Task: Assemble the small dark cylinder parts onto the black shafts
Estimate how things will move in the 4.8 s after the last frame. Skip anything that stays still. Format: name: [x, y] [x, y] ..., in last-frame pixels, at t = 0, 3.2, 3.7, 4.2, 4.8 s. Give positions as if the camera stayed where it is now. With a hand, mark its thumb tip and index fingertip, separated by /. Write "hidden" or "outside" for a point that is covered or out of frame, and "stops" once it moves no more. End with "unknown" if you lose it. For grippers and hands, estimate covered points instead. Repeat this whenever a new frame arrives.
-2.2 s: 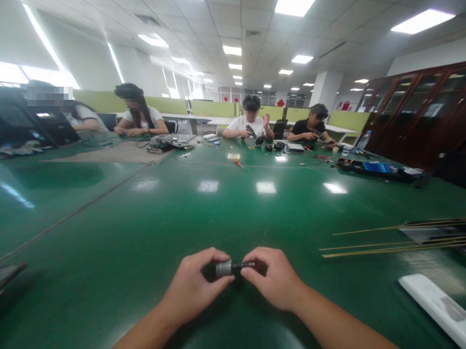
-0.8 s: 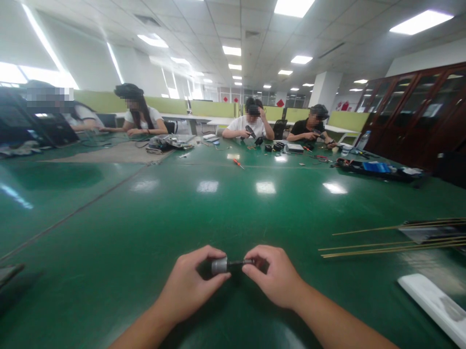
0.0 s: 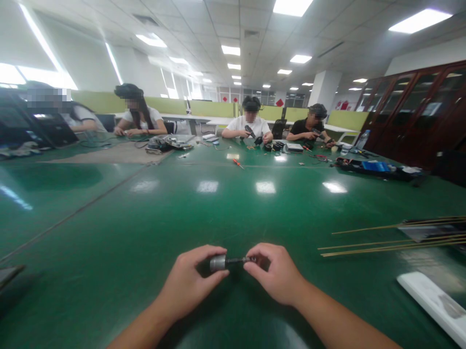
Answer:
grey cylinder with black shaft: hidden hidden hidden [204, 256] [235, 264]
right hand: [247, 266]/[247, 265] [238, 291]/[232, 278] [238, 292]/[232, 279] [240, 283]/[241, 258] [247, 281]/[242, 261]

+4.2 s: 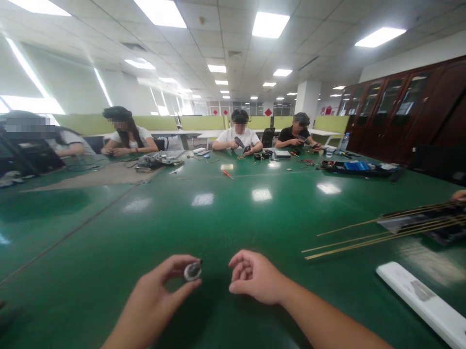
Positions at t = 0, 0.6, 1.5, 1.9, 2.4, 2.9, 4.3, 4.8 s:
grey cylinder with black shaft: [192, 271] [225, 276] [227, 277] [227, 277] [226, 276] stops
left hand: [206, 277]/[206, 264] [221, 284]/[224, 272] [224, 284]/[227, 273] [224, 285]/[226, 272] [223, 283]/[224, 272] [222, 283]/[224, 272] stops
right hand: [229, 294]/[230, 270] [237, 292]/[231, 273] [234, 281]/[232, 279] [234, 282]/[232, 280] [235, 281]/[234, 279] stops

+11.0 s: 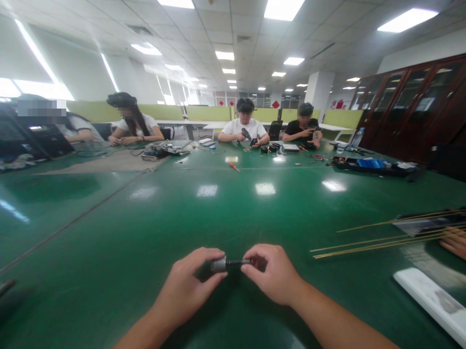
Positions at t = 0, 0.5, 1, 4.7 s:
right hand: [245, 269]/[244, 269] [245, 268]/[244, 268] [245, 268]/[244, 268] [234, 322]/[224, 296]

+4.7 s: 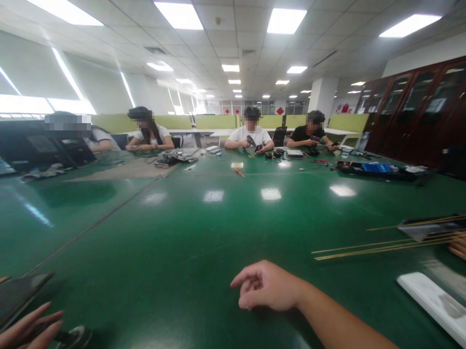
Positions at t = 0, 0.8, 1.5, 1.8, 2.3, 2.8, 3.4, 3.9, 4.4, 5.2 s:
grey cylinder with black shaft: [73, 338] [181, 291] [235, 267] [238, 268] [237, 266] [238, 268] stops
right hand: [239, 314]/[231, 292] [242, 282]/[239, 265] [252, 279]/[246, 258] [248, 281]/[242, 265] [249, 281]/[243, 263] [247, 275]/[243, 269] [246, 277]/[244, 272] stops

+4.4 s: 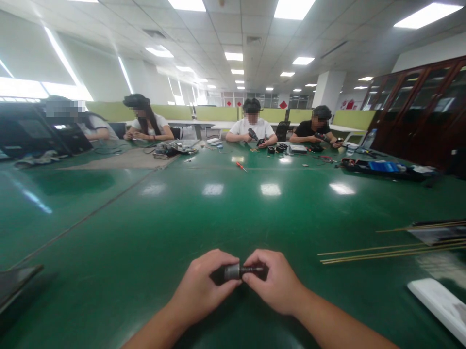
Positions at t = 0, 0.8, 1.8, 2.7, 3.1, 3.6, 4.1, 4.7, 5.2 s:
grey cylinder with black shaft: [238, 271] [238, 271] [237, 272] [236, 271] [236, 270] [234, 270] [233, 269] [231, 267] [230, 266]
left hand: [237, 279]/[239, 267] [236, 279]/[239, 267] [235, 279]/[238, 266] [234, 279]/[237, 266] [234, 278]/[237, 266] [233, 277]/[235, 265] [231, 275]/[234, 264] [230, 273]/[232, 260] [228, 273]/[231, 260]

